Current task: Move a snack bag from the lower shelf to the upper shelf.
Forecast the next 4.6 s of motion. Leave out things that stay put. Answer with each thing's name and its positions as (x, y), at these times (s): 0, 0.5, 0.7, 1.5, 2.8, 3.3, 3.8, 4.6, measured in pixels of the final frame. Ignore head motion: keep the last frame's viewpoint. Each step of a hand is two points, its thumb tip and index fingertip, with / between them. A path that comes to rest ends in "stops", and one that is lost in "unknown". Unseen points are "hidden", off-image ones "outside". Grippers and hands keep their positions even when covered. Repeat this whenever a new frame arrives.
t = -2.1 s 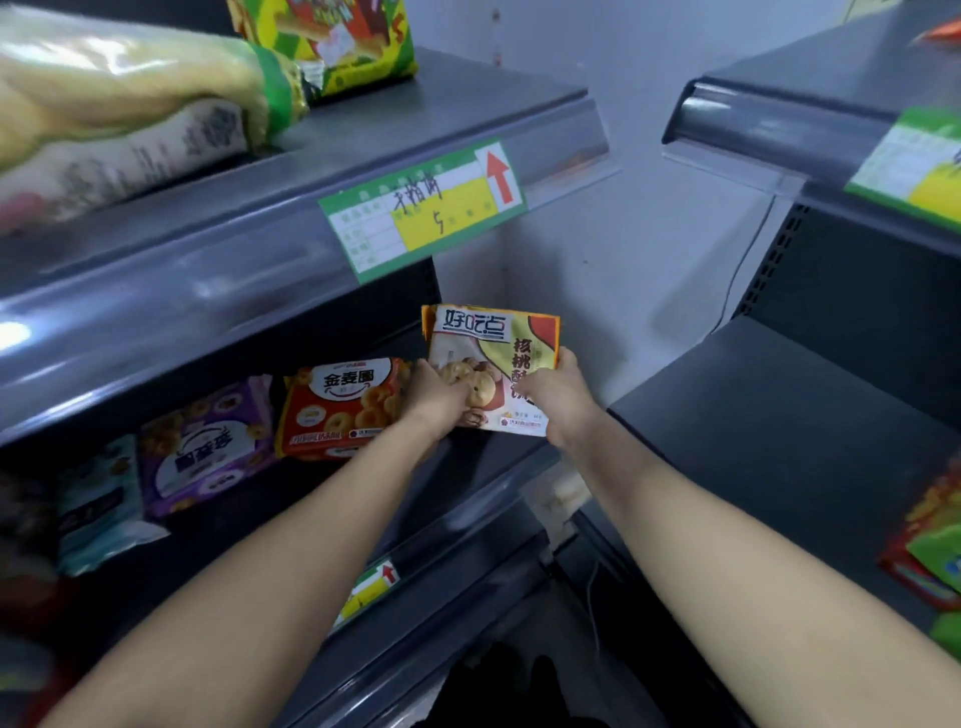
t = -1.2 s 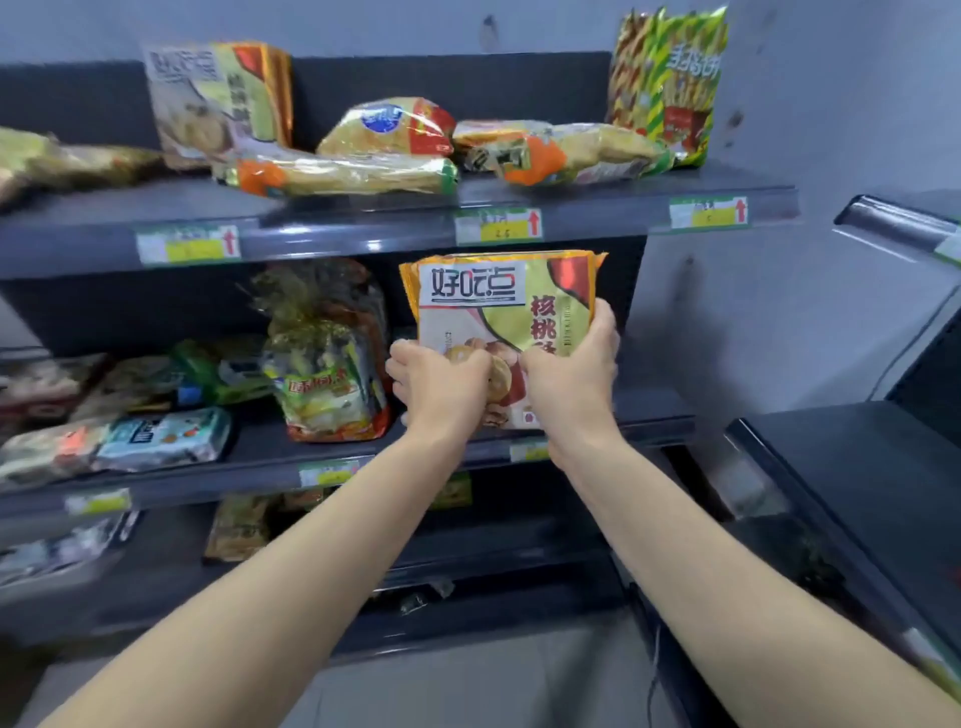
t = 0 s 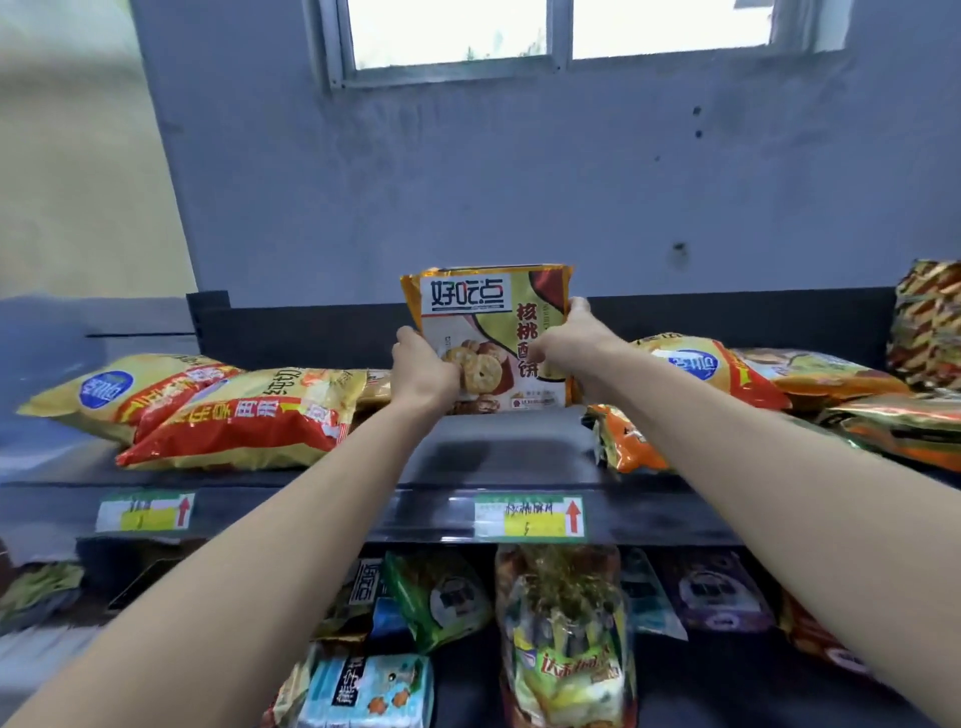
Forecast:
orange-edged walnut cookie pack: (491, 338) (503, 352) (507, 351) (498, 381) stops
orange-edged walnut cookie pack: (353, 597) (353, 597) (353, 597) (353, 597) (353, 597) (327, 594) (331, 586) (297, 703)
left hand: (448, 362)/(423, 339) (468, 362)/(445, 347) (470, 364)/(445, 348) (369, 547)/(379, 518) (260, 637)/(259, 640) (284, 626)/(280, 619) (286, 576)/(284, 576) outside/(221, 702)
right hand: (530, 355)/(561, 311) (529, 360)/(549, 344) (531, 357)/(559, 337) (388, 532)/(384, 505) (331, 638)/(343, 631) (337, 628)/(329, 635) (345, 601)/(348, 601) (334, 726)/(372, 659)

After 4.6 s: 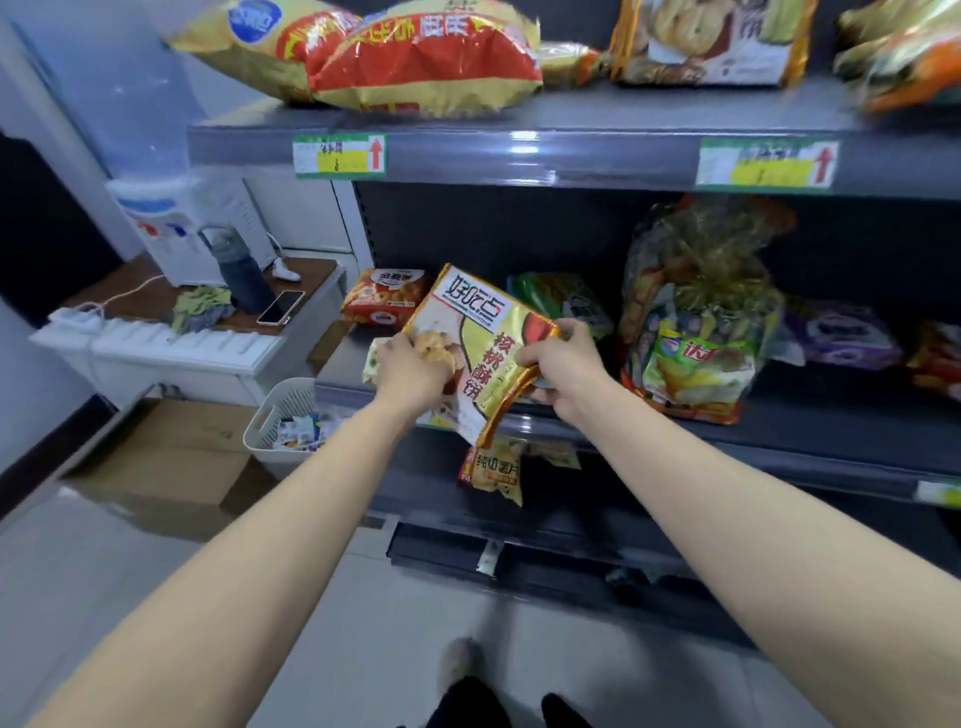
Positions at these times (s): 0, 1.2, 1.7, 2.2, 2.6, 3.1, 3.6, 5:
orange-edged walnut cookie pack: (473, 353) outside (732, 12) (733, 2) outside stops
left hand: (441, 366)/(414, 344) outside (663, 24)/outside (656, 35)/outside (665, 38)/(671, 1) outside outside outside
right hand: (517, 361)/(541, 324) outside (807, 7)/outside outside outside outside outside outside

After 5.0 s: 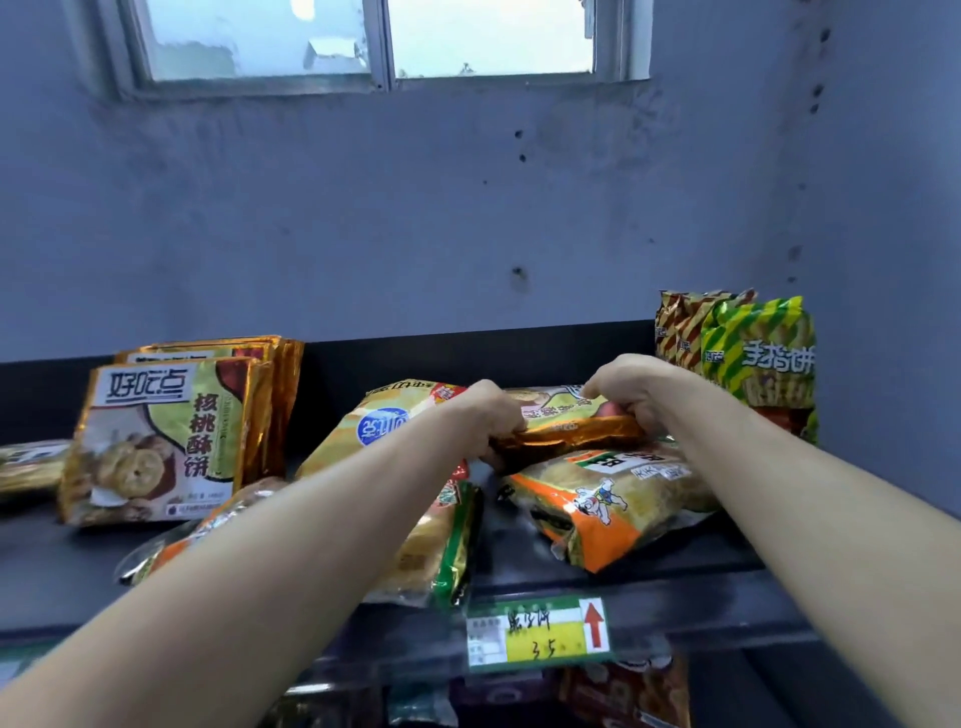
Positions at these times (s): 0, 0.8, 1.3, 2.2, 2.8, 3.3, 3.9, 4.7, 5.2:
orange-edged walnut cookie pack: (565, 416) (362, 333) (99, 452) (170, 454) (157, 451) stops
yellow and red potato chip bag: (387, 432) (387, 432) (387, 432) (387, 432) (387, 432) (387, 432) (386, 440) (416, 421) (391, 337)
left hand: (524, 429)/(518, 431) (329, 393)/(301, 324) (49, 480)/(33, 469) (97, 516)/(76, 473) (154, 469)/(156, 450) (263, 476)/(262, 459) (320, 457)/(330, 428) (372, 427)/(368, 399) (328, 337)/(316, 274)
right hand: (584, 395)/(593, 401) (410, 346)/(413, 300) (122, 402)/(102, 365) (201, 449)/(261, 390) (278, 426)/(268, 424) (383, 453)/(378, 452) (395, 426)/(412, 422) (431, 419)/(440, 422) (431, 311)/(455, 279)

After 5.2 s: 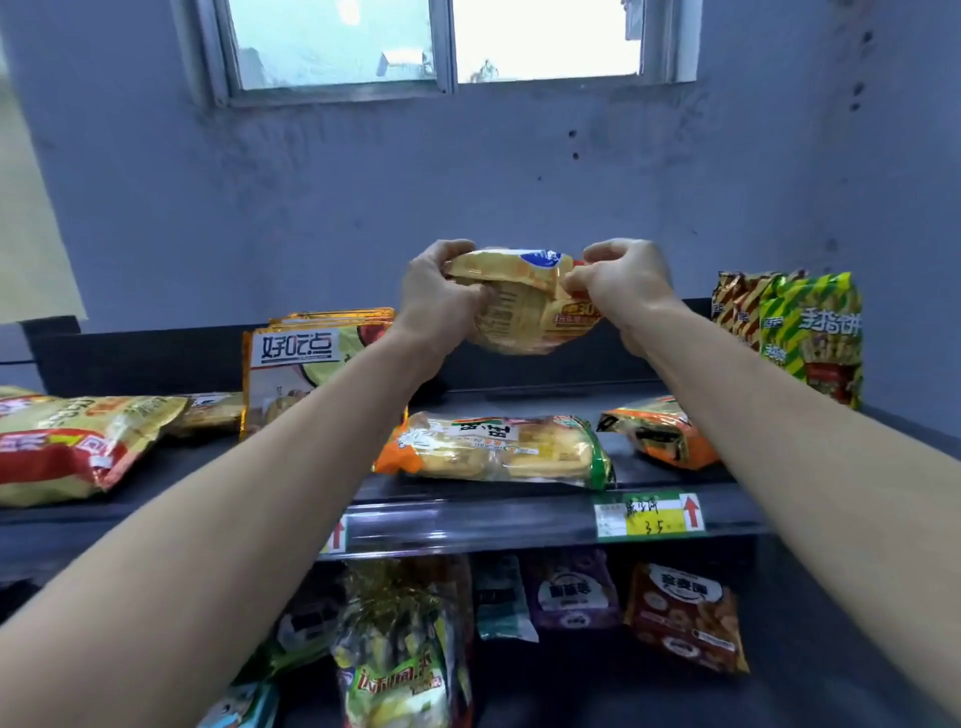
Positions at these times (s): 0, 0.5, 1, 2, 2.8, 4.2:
yellow and red potato chip bag: (518, 299) (197, 381) outside (62, 711) (122, 616) (161, 584)
left hand: (492, 292)/(479, 246) (123, 245)/(112, 239) outside (97, 726)/(72, 647) (88, 609)/(98, 598) (126, 596)/(139, 595)
right hand: (562, 275)/(575, 252) (297, 237)/(330, 237) outside (38, 666)/(76, 677) (98, 652)/(167, 607) (167, 607)/(192, 588)

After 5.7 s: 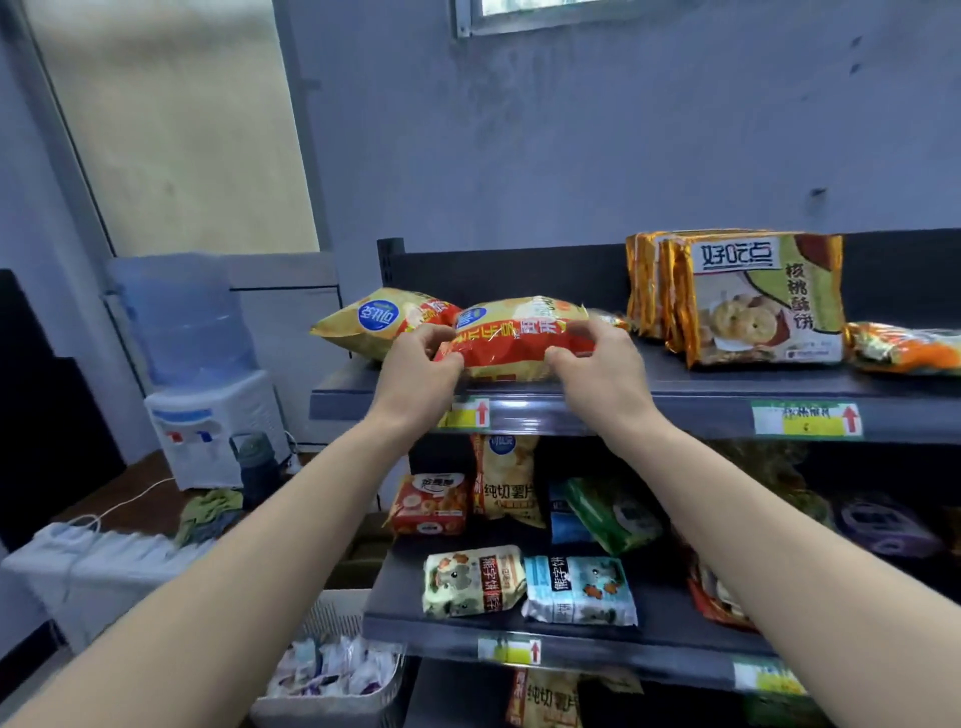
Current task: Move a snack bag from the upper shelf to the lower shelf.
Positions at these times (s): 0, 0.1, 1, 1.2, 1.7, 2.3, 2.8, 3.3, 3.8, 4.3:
yellow and red potato chip bag: (515, 339) (519, 338) (573, 313) (575, 337) (558, 434) (511, 581) (512, 539) (509, 485) (508, 495) (510, 495)
left hand: (461, 342)/(462, 323) (471, 337)/(459, 313) (534, 317)/(488, 290) (545, 351)/(504, 326) (524, 458)/(493, 426) (465, 580)/(474, 551) (480, 503)/(470, 473) (478, 475)/(476, 461) (481, 501)/(481, 486) (482, 515)/(485, 508)
right hand: (550, 339)/(564, 314) (554, 338)/(584, 313) (651, 307)/(637, 335) (660, 327)/(643, 347) (632, 429)/(620, 470) (550, 652)/(573, 561) (506, 557)/(525, 520) (500, 495)/(522, 471) (522, 512)/(551, 495) (522, 517)/(528, 502)

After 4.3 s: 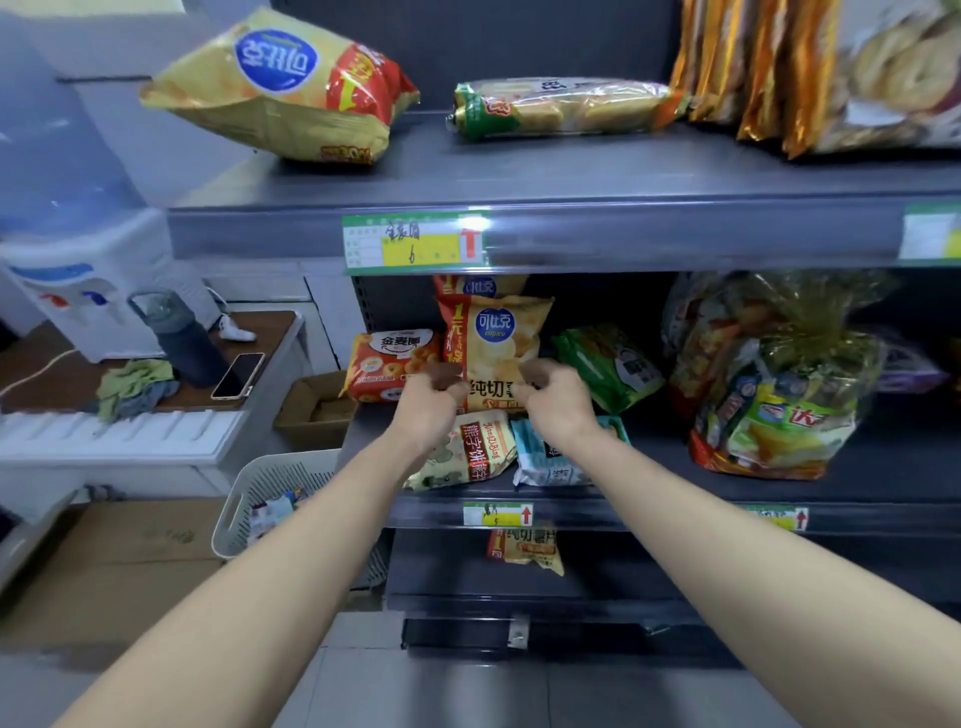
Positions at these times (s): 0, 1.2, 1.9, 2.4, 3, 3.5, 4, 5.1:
yellow and red potato chip bag: (285, 87) (304, 93) (308, 49) (380, 4) (500, 426) (526, 435) (438, 350) (462, 371)
left hand: (466, 384)/(468, 374) (191, 52)/(151, 11) outside unknown
right hand: (516, 383)/(521, 363) (350, 28)/(360, 10) outside outside (635, 270)/(547, 346) (548, 504)/(571, 400) (443, 396)/(461, 344) (455, 406)/(500, 361)

